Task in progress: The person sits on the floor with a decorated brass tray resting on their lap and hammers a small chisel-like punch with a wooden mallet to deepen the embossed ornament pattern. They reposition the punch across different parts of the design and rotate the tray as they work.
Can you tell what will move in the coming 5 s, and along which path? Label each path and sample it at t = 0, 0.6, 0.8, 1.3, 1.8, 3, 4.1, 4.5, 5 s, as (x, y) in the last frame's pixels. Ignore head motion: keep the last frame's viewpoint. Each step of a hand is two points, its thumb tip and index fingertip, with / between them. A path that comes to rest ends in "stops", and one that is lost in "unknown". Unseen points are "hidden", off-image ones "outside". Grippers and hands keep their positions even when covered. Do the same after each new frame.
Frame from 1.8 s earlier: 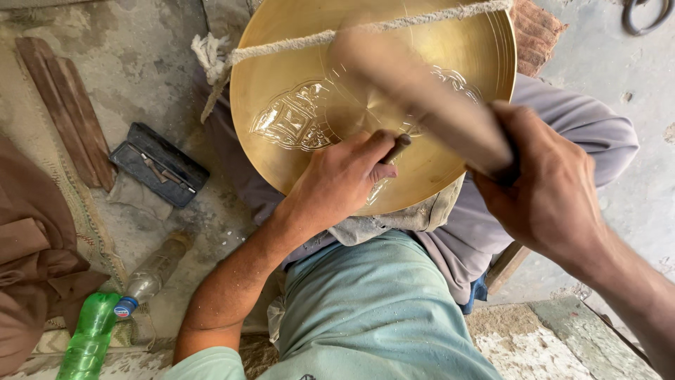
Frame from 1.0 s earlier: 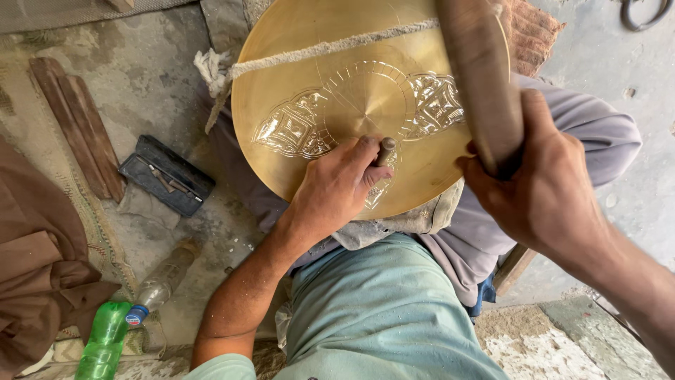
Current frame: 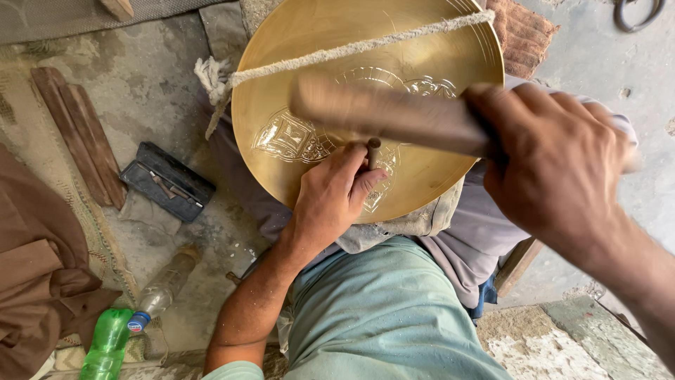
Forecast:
wooden mallet: (438, 123) (439, 138) (437, 122) (446, 139) (519, 92) (490, 150) (608, 184) (581, 163) (493, 118)
small metal punch: (372, 153) (368, 164) (370, 154) (369, 165) (358, 155) (383, 161) (444, 158) (436, 156) (388, 152)
left hand: (385, 173)/(370, 155) (383, 170)/(366, 153) (384, 170)/(369, 150) (382, 171)/(366, 156) (381, 170)/(367, 153) (392, 174)/(382, 153) (427, 173)/(441, 148) (423, 176)/(437, 147) (404, 168)/(384, 154)
right hand: (491, 139)/(476, 103) (471, 132)/(471, 107) (489, 133)/(482, 110) (484, 139)/(482, 112) (500, 153)/(540, 119) (551, 177)/(545, 120) (547, 192)/(581, 169) (532, 186)/(557, 158) (560, 152)/(558, 98)

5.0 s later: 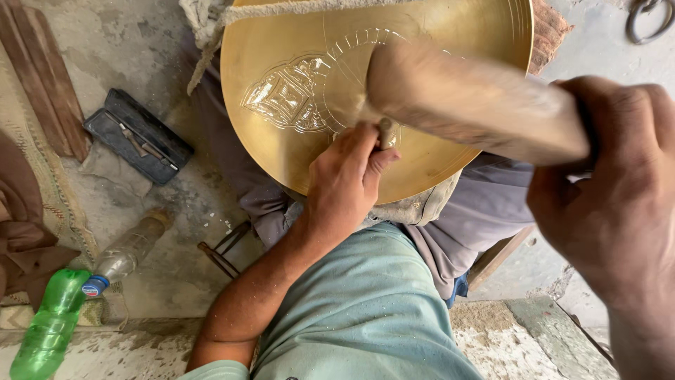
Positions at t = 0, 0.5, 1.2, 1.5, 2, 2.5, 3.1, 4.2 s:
wooden mallet: (501, 111) (390, 169) (529, 119) (500, 108) (373, 145) (463, 110) (504, 176) (409, 250)
small metal punch: (385, 134) (373, 131) (357, 127) (329, 142) (347, 137) (363, 133) (406, 137) (210, 151)
left hand: (399, 153)/(381, 136) (370, 173)/(367, 165) (382, 139)/(367, 123) (357, 145)/(339, 145) (353, 160)/(343, 157) (377, 153)/(359, 138) (386, 149)/(398, 129) (246, 164)/(223, 150)
right hand: (562, 155)/(574, 96) (505, 180)/(503, 83) (602, 163)/(601, 110) (595, 151)/(589, 90) (489, 132)/(456, 71) (525, 126)/(532, 79) (523, 192)/(540, 170) (455, 96)/(445, 73)

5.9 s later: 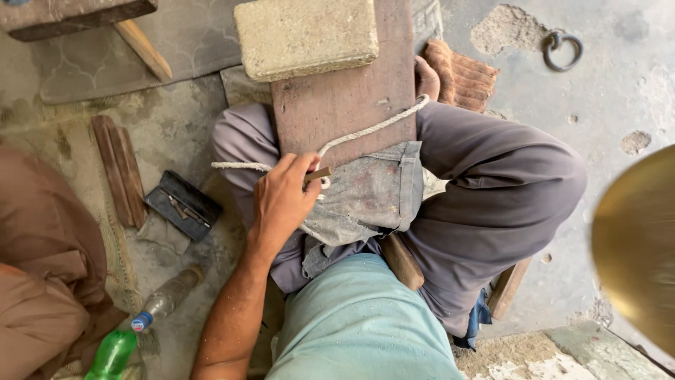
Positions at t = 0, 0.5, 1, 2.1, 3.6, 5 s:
engraved brass tray: hidden (399, 77) hidden (343, 118) stops
wooden mallet: (402, 262) (402, 262) (402, 262) (402, 262) (555, 137) (463, 12)
small metal punch: (315, 175) (310, 182) (303, 189) (247, 171) (390, 45) (410, 49)
white rope: (343, 139) (387, 238) (330, 161) (326, 124) (346, 114) (346, 114)
orange-brown ribbed cloth: (463, 78) (463, 78) (463, 78) (463, 78) (463, 78) (441, 61)
left hand: (324, 177)/(316, 153) (377, 253)/(376, 234) (293, 191)/(290, 169) (242, 178)/(233, 156) (379, 68)/(389, 27) (382, 64)/(400, 28)

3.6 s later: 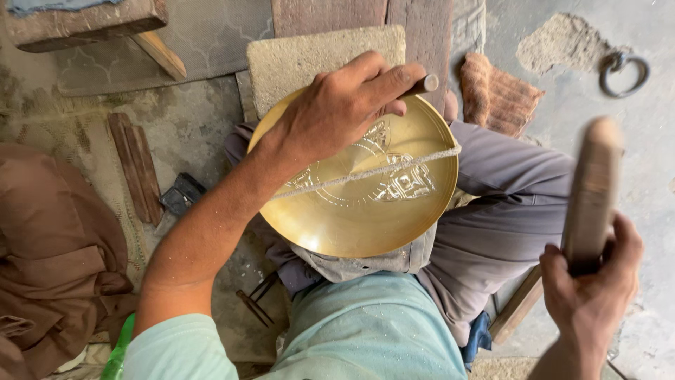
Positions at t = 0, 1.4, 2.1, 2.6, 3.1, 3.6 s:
wooden mallet: (591, 206) (511, 67) (573, 116) (587, 163) (511, 124) (558, 183)
small metal punch: (419, 87) (440, 98) (432, 88) (441, 88) (431, 95) (427, 101)
orange-brown ribbed cloth: (500, 97) (477, 90) (466, 100) stops
left hand: (404, 107)/(419, 70) (407, 107)/(432, 75) (406, 101)/(426, 76) (403, 99)/(428, 80) (396, 102)/(424, 84) (387, 106)/(413, 89)
right hand: (555, 253)/(604, 229) (467, 66)/(490, 49) (526, 140)/(568, 112) (538, 196)/(577, 178) (545, 182)/(557, 159) (541, 181)/(579, 147)

